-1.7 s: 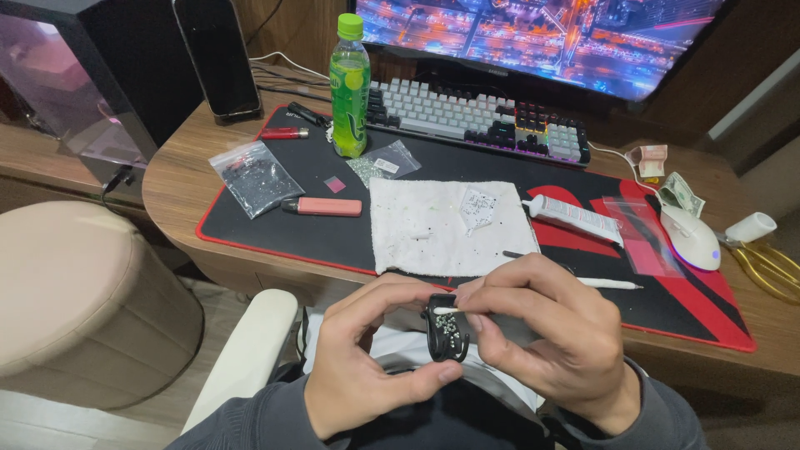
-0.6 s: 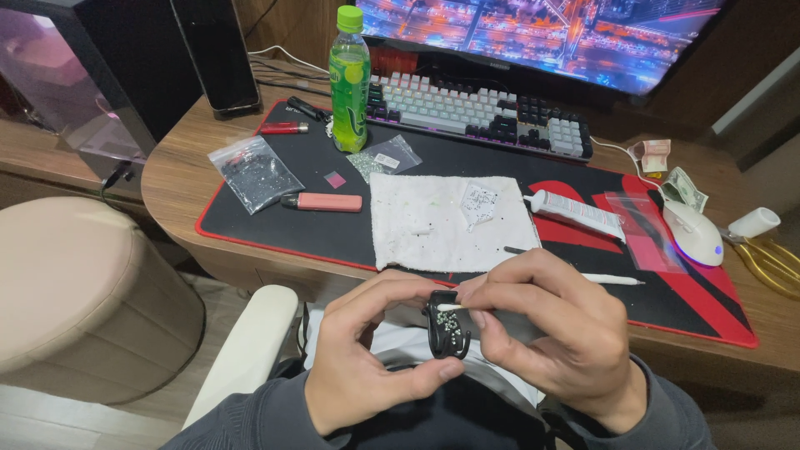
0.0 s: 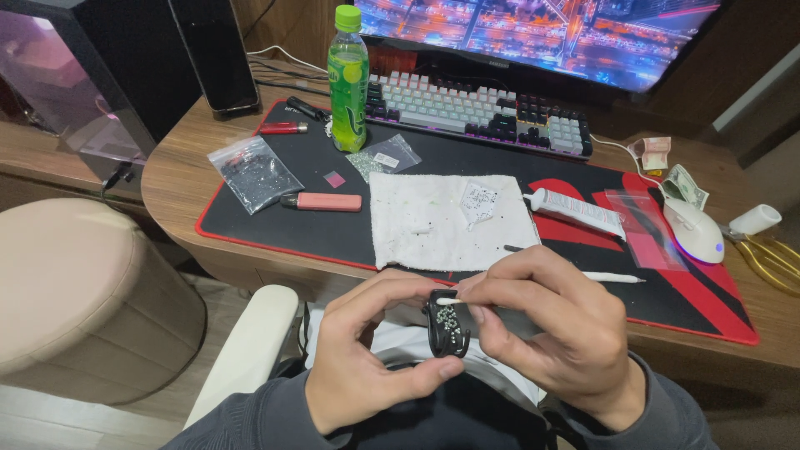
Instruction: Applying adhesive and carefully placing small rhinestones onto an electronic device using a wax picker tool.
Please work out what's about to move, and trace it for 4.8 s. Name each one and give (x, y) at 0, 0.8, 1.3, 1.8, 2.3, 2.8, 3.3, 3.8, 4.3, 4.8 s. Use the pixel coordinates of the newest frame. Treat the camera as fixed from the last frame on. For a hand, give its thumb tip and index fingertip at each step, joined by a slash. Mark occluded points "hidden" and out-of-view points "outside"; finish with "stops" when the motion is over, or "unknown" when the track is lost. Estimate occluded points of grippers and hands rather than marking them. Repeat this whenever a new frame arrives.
small black device with rhinestones: (446, 325) (447, 325) (447, 325) (446, 325) (448, 336) (454, 368) (446, 353) (437, 334) stops
cotton swab: (458, 301) (455, 300) (455, 306) (456, 301) (472, 308) (510, 309) (537, 202) (546, 235) stops
left hand: (460, 362)/(441, 294) (459, 361)/(440, 293) (459, 363)/(440, 295) (460, 363)/(439, 292) (460, 380)/(444, 300) (463, 419)/(457, 325) (458, 397)/(444, 316) (445, 373)/(429, 300) (448, 373)/(432, 300) (448, 371)/(435, 301)
right hand: (477, 308)/(469, 292) (471, 308)/(469, 291) (475, 311)/(467, 300) (475, 308)/(468, 293) (491, 305)/(486, 295) (518, 301)/(510, 297) (538, 202)/(536, 201) (557, 219)/(551, 216) (574, 263)/(569, 257) (572, 259)/(568, 259)

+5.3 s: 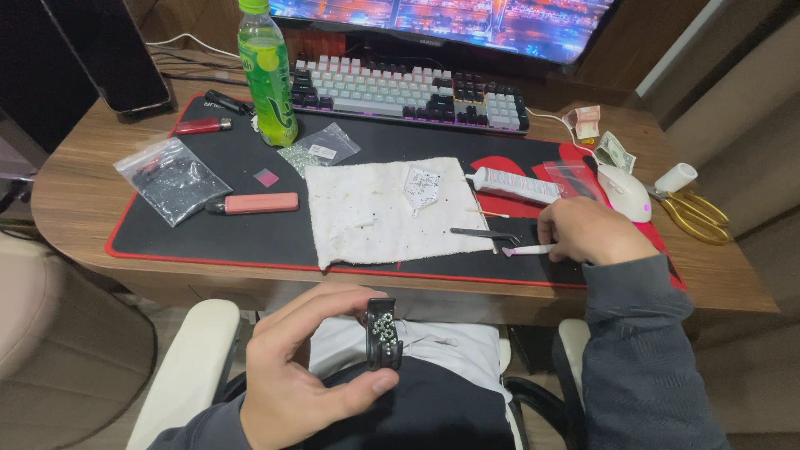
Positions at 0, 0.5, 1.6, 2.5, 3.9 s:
white wax picker pen with pink end: (544, 249) (510, 163) (483, 156) (447, 175) (467, 146)
right hand: (558, 260)/(550, 250) (488, 171)/(494, 165) (460, 172)/(461, 179) (419, 194)/(421, 192) (449, 153)/(451, 158)

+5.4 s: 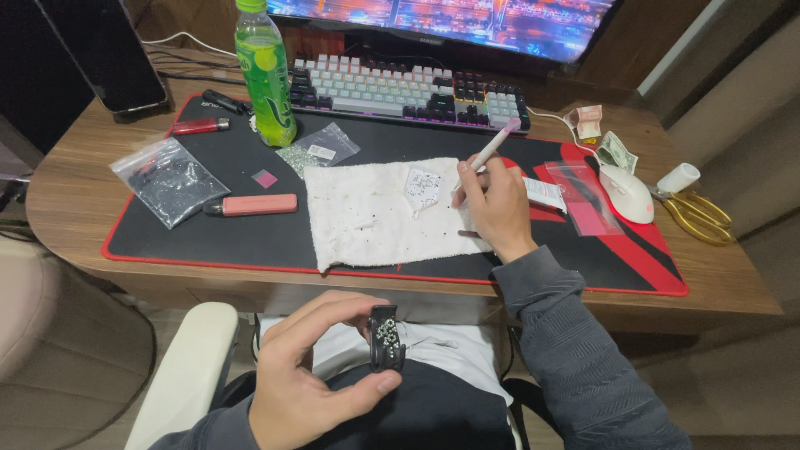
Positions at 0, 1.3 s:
right hand: (460, 166)/(462, 173) (451, 183)/(458, 192)

